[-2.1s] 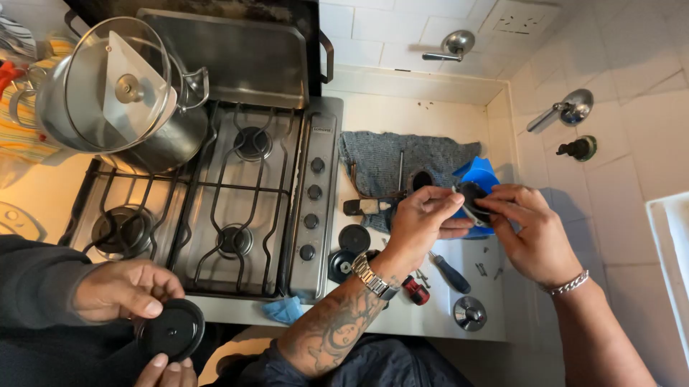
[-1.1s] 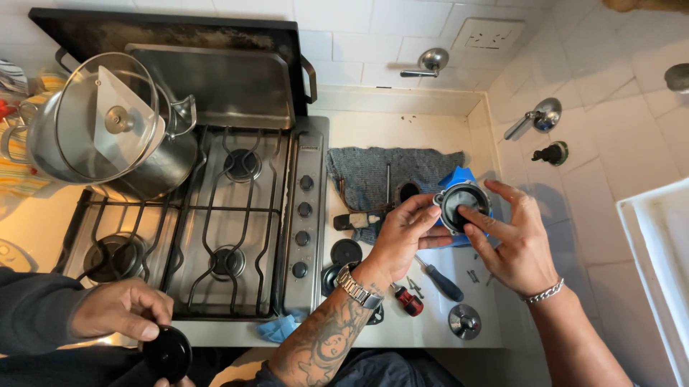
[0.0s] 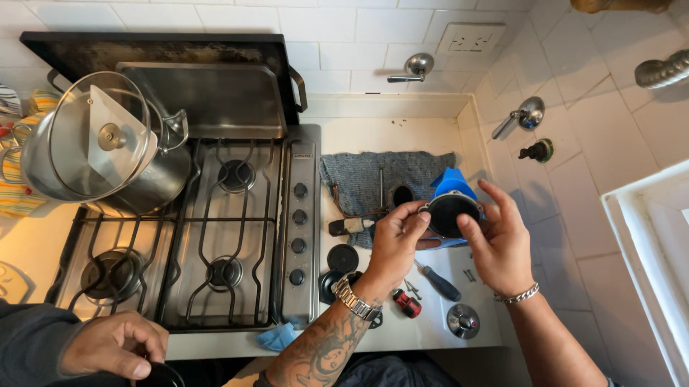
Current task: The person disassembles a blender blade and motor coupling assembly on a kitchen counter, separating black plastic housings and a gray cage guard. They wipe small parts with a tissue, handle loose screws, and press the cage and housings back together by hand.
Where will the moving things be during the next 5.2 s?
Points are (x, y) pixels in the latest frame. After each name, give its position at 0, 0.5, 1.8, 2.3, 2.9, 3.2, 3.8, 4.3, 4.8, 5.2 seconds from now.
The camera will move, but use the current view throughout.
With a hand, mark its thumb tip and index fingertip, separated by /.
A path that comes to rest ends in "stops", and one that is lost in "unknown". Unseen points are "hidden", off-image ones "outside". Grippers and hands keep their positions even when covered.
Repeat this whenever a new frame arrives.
round metal housing with black diaphragm: (453, 214) (456, 222) (462, 207) (466, 206) (471, 211) (470, 213) (469, 216) (464, 220) (458, 211) (437, 217)
left hand: (425, 215)/(431, 207) (434, 220)/(440, 208) (440, 199)/(444, 199) (454, 215)/(455, 207) (458, 219)/(458, 216) (445, 205)/(454, 211) (454, 206)/(451, 219) (451, 209)/(441, 206) (451, 215)/(451, 203) (417, 201)/(432, 187)
right hand: (462, 220)/(477, 190) (463, 207)/(460, 202) (475, 215)/(468, 219) (477, 216)/(470, 216) (474, 213)/(470, 213) (472, 213)/(467, 216) (466, 215)/(462, 217) (466, 217)/(460, 223) (464, 210)/(463, 197) (443, 215)/(442, 201)

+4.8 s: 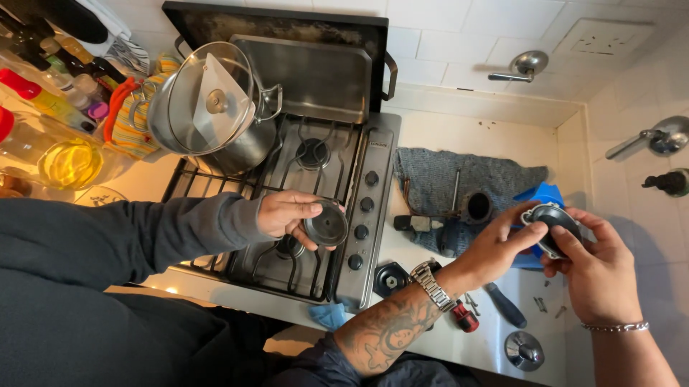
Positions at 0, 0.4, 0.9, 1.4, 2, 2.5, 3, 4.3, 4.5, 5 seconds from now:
round metal housing with black diaphragm: (553, 229) (525, 230) (507, 222) (506, 224) (506, 246) (501, 247) (499, 251) (515, 252) (509, 244) (438, 201)
left hand: (544, 232)/(545, 219) (506, 209)/(526, 197) (479, 195)/(513, 191) (470, 197)/(519, 194) (476, 208)/(529, 214) (480, 222)/(511, 223) (486, 222)/(524, 235) (494, 219)/(527, 228) (487, 210)/(523, 219) (404, 173)/(454, 172)
right hand: (561, 229)/(562, 214) (533, 230)/(534, 214) (522, 246)/(533, 215) (508, 249)/(540, 206) (495, 279)/(513, 231) (479, 293)/(485, 247) (513, 280)/(517, 243) (509, 274)/(516, 252) (496, 283)/(510, 243) (521, 249)/(528, 231)

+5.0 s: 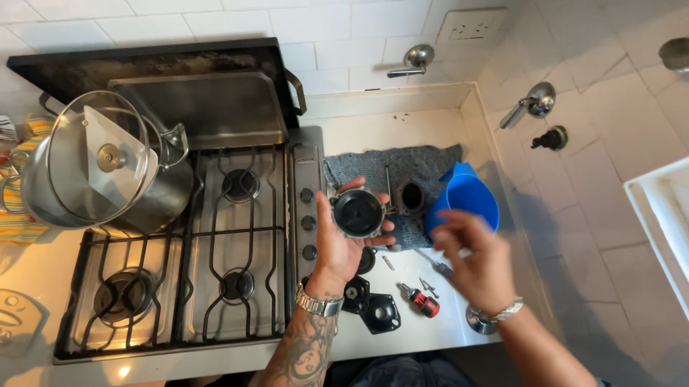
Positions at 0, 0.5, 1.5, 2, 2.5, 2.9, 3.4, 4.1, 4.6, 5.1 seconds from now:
round metal housing with black diaphragm: (357, 213) (345, 222) (340, 220) (312, 211) (330, 216) (371, 230) (383, 237) (375, 212) (369, 212) (362, 211)
gray ribbed cage housing with copper tubes: (411, 197) (411, 189) (394, 170) (371, 161) (395, 216) (406, 221) (399, 222) (371, 203) (369, 201) (364, 202)
left hand: (317, 195)/(365, 180) (302, 206)/(351, 197) (299, 204)/(348, 197) (271, 199)/(320, 184) (283, 203)/(338, 184) (334, 216)/(377, 198) (358, 220)/(393, 210) (361, 215)/(362, 179) (347, 216)/(359, 171) (345, 217)/(349, 170)
right hand: (442, 236)/(443, 217) (389, 199)/(414, 196) (390, 186)/(409, 182) (376, 194)/(403, 161) (423, 247)/(425, 194) (420, 248)/(421, 203) (431, 255)/(410, 217) (413, 237)/(394, 209) (416, 237)/(395, 212) (418, 250)/(397, 218)

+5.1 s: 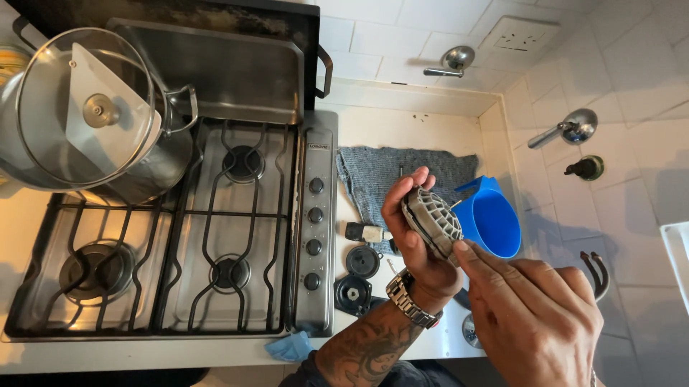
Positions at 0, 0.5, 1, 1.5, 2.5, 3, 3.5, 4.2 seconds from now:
round metal housing with black diaphragm: (424, 228) (425, 230) (421, 229) (421, 226) (432, 222) (444, 222) (460, 225) (483, 240)
gray ribbed cage housing with copper tubes: (435, 220) (435, 222) (432, 222) (432, 219) (442, 215) (453, 216) (472, 223) (497, 236)
left hand: (407, 233)/(412, 179) (421, 232)/(423, 189) (406, 229)/(412, 188) (399, 228)/(412, 183) (411, 218)/(424, 178) (426, 215)/(435, 180) (450, 220)/(452, 193) (474, 255)/(483, 211)
right hand: (480, 280)/(467, 244) (478, 283)/(464, 249) (474, 278)/(461, 250) (474, 279)/(459, 249) (481, 266)/(472, 240) (481, 266)/(480, 236) (472, 258)/(496, 217) (499, 273)/(515, 228)

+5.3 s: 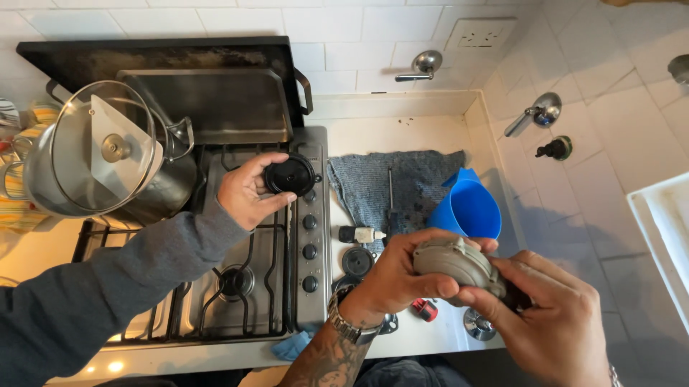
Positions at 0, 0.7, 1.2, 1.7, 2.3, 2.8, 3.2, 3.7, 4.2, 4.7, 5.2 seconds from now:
round metal housing with black diaphragm: (450, 264) (383, 260) (329, 236) (329, 240) (319, 243) (333, 251) (357, 261) (381, 260) (334, 261) (328, 271) (340, 275)
gray ribbed cage housing with copper tubes: (469, 263) (404, 263) (351, 234) (347, 237) (330, 243) (342, 251) (365, 260) (384, 257) (334, 258) (329, 269) (341, 273)
small metal threaded fitting: (350, 291) (350, 291) (350, 291) (350, 291) (350, 291) (350, 291) (350, 291) (350, 291) (350, 291) (369, 283) (391, 273)
left hand: (449, 287)/(473, 240) (388, 267)/(402, 240) (322, 231)/(342, 215) (321, 231)/(336, 219) (300, 235)/(326, 220) (327, 247)/(348, 228) (345, 250)/(371, 247) (353, 257)/(369, 246) (324, 250)/(332, 247) (314, 260)/(323, 255) (326, 264)/(335, 258)
right hand: (465, 293)/(488, 262) (462, 289)/(471, 251) (468, 284)/(476, 284) (386, 304)/(390, 296) (385, 302)/(387, 296) (383, 284)/(388, 258) (369, 284)/(361, 231) (385, 249)/(383, 240) (379, 270)/(381, 256) (351, 300)/(350, 289) (399, 280)/(389, 265)

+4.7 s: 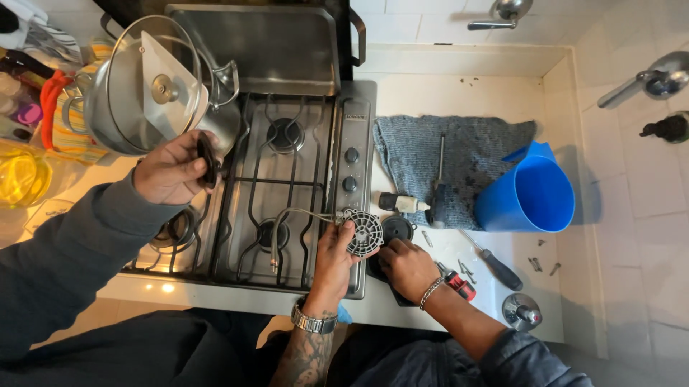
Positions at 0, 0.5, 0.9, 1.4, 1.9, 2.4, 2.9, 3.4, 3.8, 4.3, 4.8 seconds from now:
round metal housing with black diaphragm: (362, 235) (374, 241) (398, 250) (398, 248) (398, 246) (400, 245) (400, 249) stops
gray ribbed cage housing with copper tubes: (363, 233) (375, 239) (399, 248) (399, 246) (400, 244) (401, 242) (401, 246) (402, 247) stops
small metal threaded fitting: (407, 256) (431, 248) (435, 257) (425, 259) (424, 257) (413, 254) (411, 254) stops
left hand: (348, 223)/(358, 219) (360, 228)/(371, 223) (386, 242)/(392, 241) (388, 241)/(395, 238) (394, 241)/(397, 225) (397, 245)/(406, 241) stops
right hand: (383, 266)/(382, 255) (439, 256)/(429, 238) (435, 272)/(433, 248) (422, 273)/(430, 249) (422, 269)/(424, 248) (413, 265)/(415, 241) (412, 268)/(412, 245) (414, 268)/(411, 248) (411, 271)/(410, 245) (412, 267)/(411, 251) (412, 267)/(412, 252)

